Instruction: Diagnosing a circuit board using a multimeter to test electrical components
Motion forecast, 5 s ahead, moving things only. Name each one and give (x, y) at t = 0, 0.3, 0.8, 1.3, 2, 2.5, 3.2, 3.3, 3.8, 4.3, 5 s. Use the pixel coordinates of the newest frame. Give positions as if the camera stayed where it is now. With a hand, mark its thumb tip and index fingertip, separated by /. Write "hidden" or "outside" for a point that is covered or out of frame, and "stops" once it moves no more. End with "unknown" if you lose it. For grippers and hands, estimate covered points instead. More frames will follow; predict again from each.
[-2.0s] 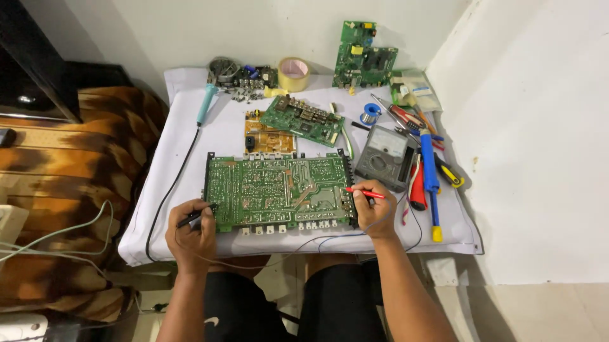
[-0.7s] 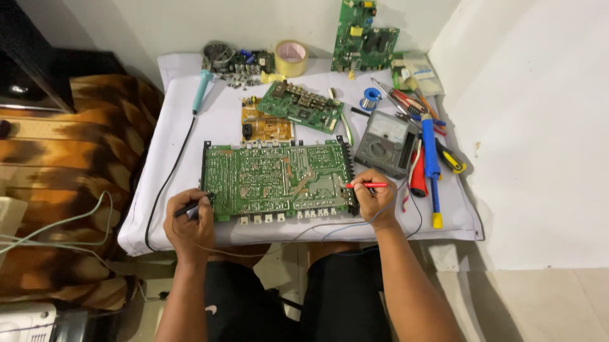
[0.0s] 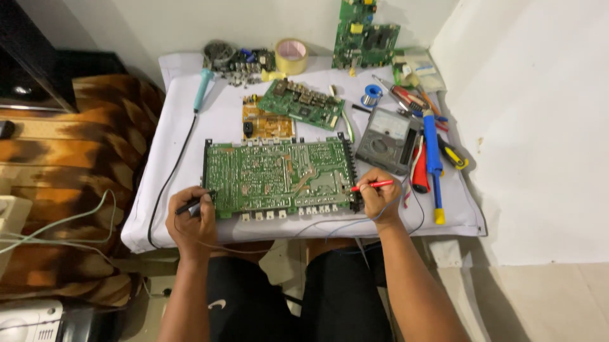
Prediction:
red multimeter probe: (373, 185) (376, 185) (375, 186) (361, 176) (367, 179) (370, 178) stops
right hand: (362, 184)/(359, 187) (364, 184)/(362, 186) (361, 186)/(359, 188) (350, 180)/(353, 183) (354, 179)/(360, 186) (356, 178)/(362, 185) (362, 176)/(363, 179) (364, 175)/(362, 179) (365, 171)/(365, 170) stops

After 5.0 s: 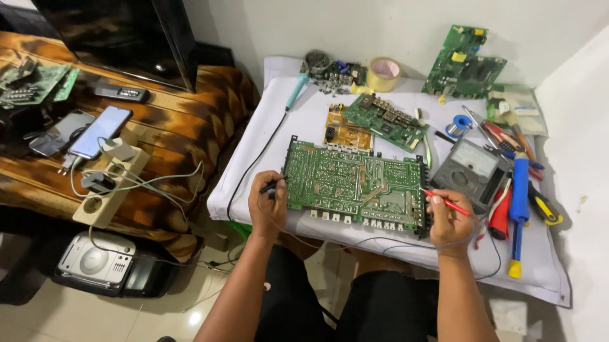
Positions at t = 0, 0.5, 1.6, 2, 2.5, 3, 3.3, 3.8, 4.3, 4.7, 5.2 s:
black multimeter probe: (269, 185) (268, 186) (271, 186) (269, 186) (267, 186) (269, 185) (276, 189) (284, 191) (281, 192) stops
left hand: (279, 180)/(279, 179) (279, 181)/(279, 179) (280, 181)/(279, 179) (279, 184)/(279, 181) (278, 182)/(277, 179) (279, 180)/(279, 179) (288, 184)/(287, 181) (296, 186)/(295, 184) (295, 184)/(292, 184) (292, 186)/(290, 184) (291, 187)/(289, 185)

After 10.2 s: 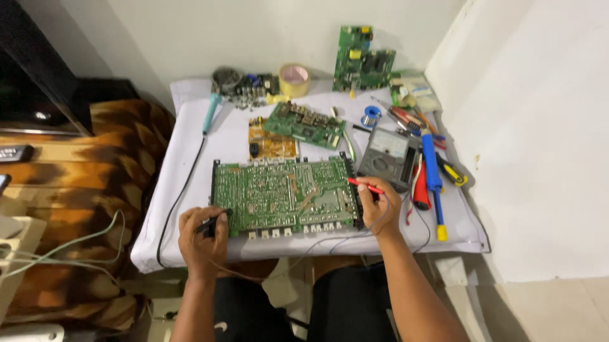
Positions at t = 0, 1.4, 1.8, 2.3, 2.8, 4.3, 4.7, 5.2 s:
right hand: (361, 185)/(359, 182) (362, 185)/(359, 180) (360, 185)/(357, 180) (356, 185)/(352, 179) (357, 184)/(354, 173) (356, 185)/(351, 175) (356, 182)/(353, 168) (359, 184)/(355, 173)

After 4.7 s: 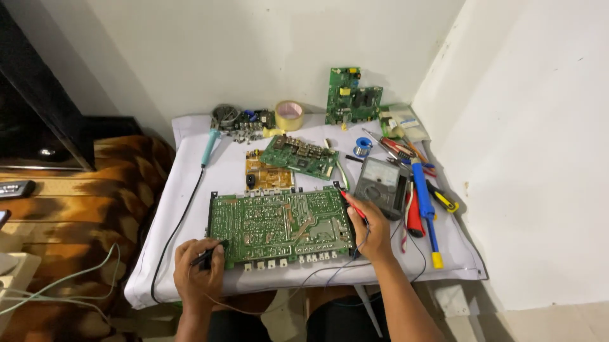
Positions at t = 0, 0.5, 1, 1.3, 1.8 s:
red multimeter probe: (354, 206) (356, 209) (342, 208) (369, 214) (366, 201)
black multimeter probe: (205, 256) (207, 258) (188, 254) (202, 261) (199, 267)
left hand: (218, 248)/(217, 245) (222, 250)/(219, 247) (202, 244)/(200, 246) (216, 252)/(214, 250) (211, 260)/(209, 258)
right hand: (351, 211)/(348, 197) (354, 212)/(350, 202) (340, 211)/(339, 203) (363, 213)/(360, 209) (364, 203)/(356, 194)

